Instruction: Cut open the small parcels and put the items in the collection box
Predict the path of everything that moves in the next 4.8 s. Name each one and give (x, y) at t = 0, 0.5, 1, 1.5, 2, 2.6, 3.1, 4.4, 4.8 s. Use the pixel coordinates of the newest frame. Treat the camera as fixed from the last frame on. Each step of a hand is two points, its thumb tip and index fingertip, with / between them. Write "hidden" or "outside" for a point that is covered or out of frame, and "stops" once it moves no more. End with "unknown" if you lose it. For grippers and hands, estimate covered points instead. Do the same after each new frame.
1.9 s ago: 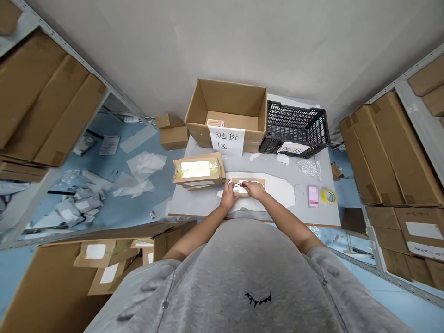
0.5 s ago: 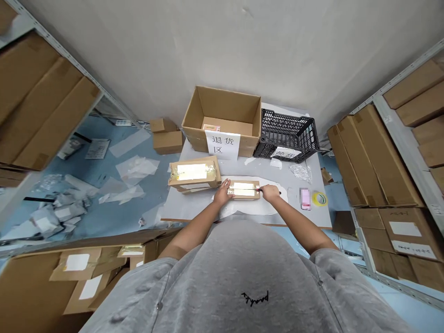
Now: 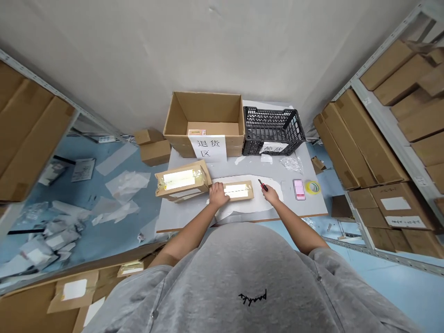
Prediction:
red and black utility knife: (265, 188) (261, 188) (258, 189) (257, 196) (258, 196) (258, 196) (257, 197) (255, 186) (262, 199)
left hand: (228, 195)/(224, 183) (247, 188)/(246, 180) (245, 187)/(245, 179) (249, 187)/(246, 179) (248, 186)/(246, 180) (247, 187)/(245, 180) (247, 187)/(246, 181) (249, 198)/(247, 190) (250, 192)/(247, 190)

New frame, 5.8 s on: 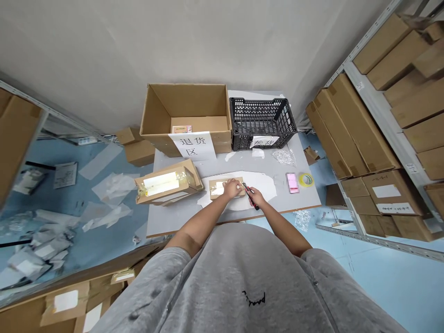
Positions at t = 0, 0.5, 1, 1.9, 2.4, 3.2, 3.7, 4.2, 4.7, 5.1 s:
red and black utility knife: (251, 196) (250, 200) (249, 202) (255, 200) (235, 175) (246, 182) (245, 186) (245, 194) (239, 195) (237, 193)
left hand: (242, 188)/(240, 187) (241, 187)/(240, 186) (242, 188)/(240, 188) (238, 189)/(237, 183) (219, 191)/(207, 191) (233, 187)/(234, 177) stops
right hand: (245, 190)/(246, 192) (245, 192)/(247, 194) (244, 193)/(247, 195) (250, 194)/(251, 195) (232, 181)/(233, 175) (237, 186)/(244, 182) (234, 188)/(241, 186) (241, 186)/(242, 191) (237, 187)/(235, 191) (237, 189)/(234, 191)

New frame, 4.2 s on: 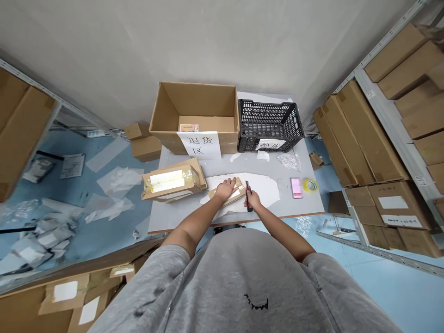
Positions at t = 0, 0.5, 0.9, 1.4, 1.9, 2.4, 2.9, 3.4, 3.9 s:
red and black utility knife: (248, 196) (243, 197) (241, 195) (239, 200) (252, 188) (247, 183) (245, 183) (255, 197) (255, 203)
left hand: (239, 188)/(236, 178) (237, 187)/(236, 178) (237, 187)/(236, 179) (237, 185)/(236, 179) (240, 202)/(240, 183) (244, 200)/(241, 191) (244, 201)/(240, 192) (244, 195)/(241, 191) (242, 194)/(241, 193)
right hand: (245, 188)/(246, 193) (242, 189)/(239, 192) (241, 190)/(238, 192) (236, 192)/(235, 195) (246, 187)/(250, 189) (240, 186)/(245, 186) (240, 188)/(244, 185) (249, 190)/(250, 193) (247, 196)/(250, 199)

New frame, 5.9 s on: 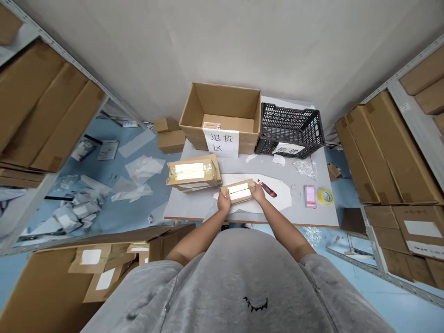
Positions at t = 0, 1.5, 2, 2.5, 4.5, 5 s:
small taped cardboard parcel: (239, 191) (243, 195) (244, 195) (244, 194) (248, 193) (243, 194)
left hand: (226, 190)/(221, 188) (235, 193)/(232, 196) unknown
right hand: (249, 184)/(251, 182) (253, 192)/(254, 199) (255, 189)/(255, 196) (252, 207)/(258, 200) (260, 185)/(251, 191) unknown

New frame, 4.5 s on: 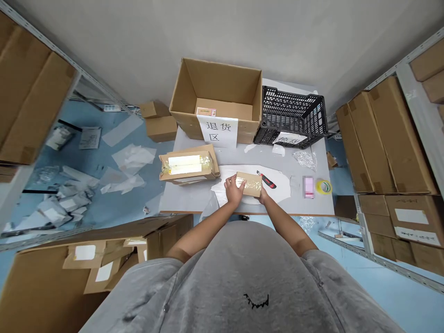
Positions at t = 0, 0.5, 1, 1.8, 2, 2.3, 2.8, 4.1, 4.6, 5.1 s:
small taped cardboard parcel: (248, 185) (242, 186) (245, 185) (238, 184) (243, 184) (242, 183) hidden hidden (243, 184) (243, 183)
red and black utility knife: (266, 180) (266, 180) (266, 180) (266, 180) (266, 180) (266, 179) (269, 179) (263, 186) (274, 185) (264, 191)
left hand: (245, 180)/(238, 174) (226, 179)/(228, 181) (233, 182)/(231, 183) (225, 183)/(226, 183) (232, 183)/(229, 180) (234, 185)/(224, 179) unknown

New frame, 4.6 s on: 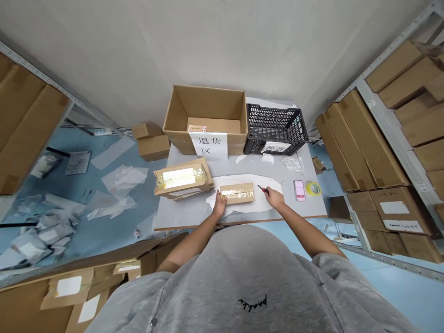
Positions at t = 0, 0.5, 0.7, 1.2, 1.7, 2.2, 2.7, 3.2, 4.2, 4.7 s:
red and black utility knife: (266, 191) (259, 198) (259, 196) (260, 198) (257, 188) (259, 188) (261, 198) (262, 203) (246, 174) (250, 182)
left hand: (227, 196)/(219, 187) (250, 193)/(247, 182) (251, 190)/(247, 182) (250, 189)/(250, 181) (249, 200)/(247, 190) (252, 192)/(249, 190) (252, 193)/(249, 192) (252, 192)/(250, 192) (231, 195)/(226, 187) (225, 192)/(219, 189)
right hand: (264, 193)/(264, 192) (250, 194)/(255, 194) (250, 194)/(256, 194) (254, 192)/(256, 195) (248, 187)/(253, 187) (254, 183)/(256, 185) (257, 194)/(256, 195) (256, 195)/(256, 197) (243, 179)/(243, 172) (246, 188)/(249, 186)

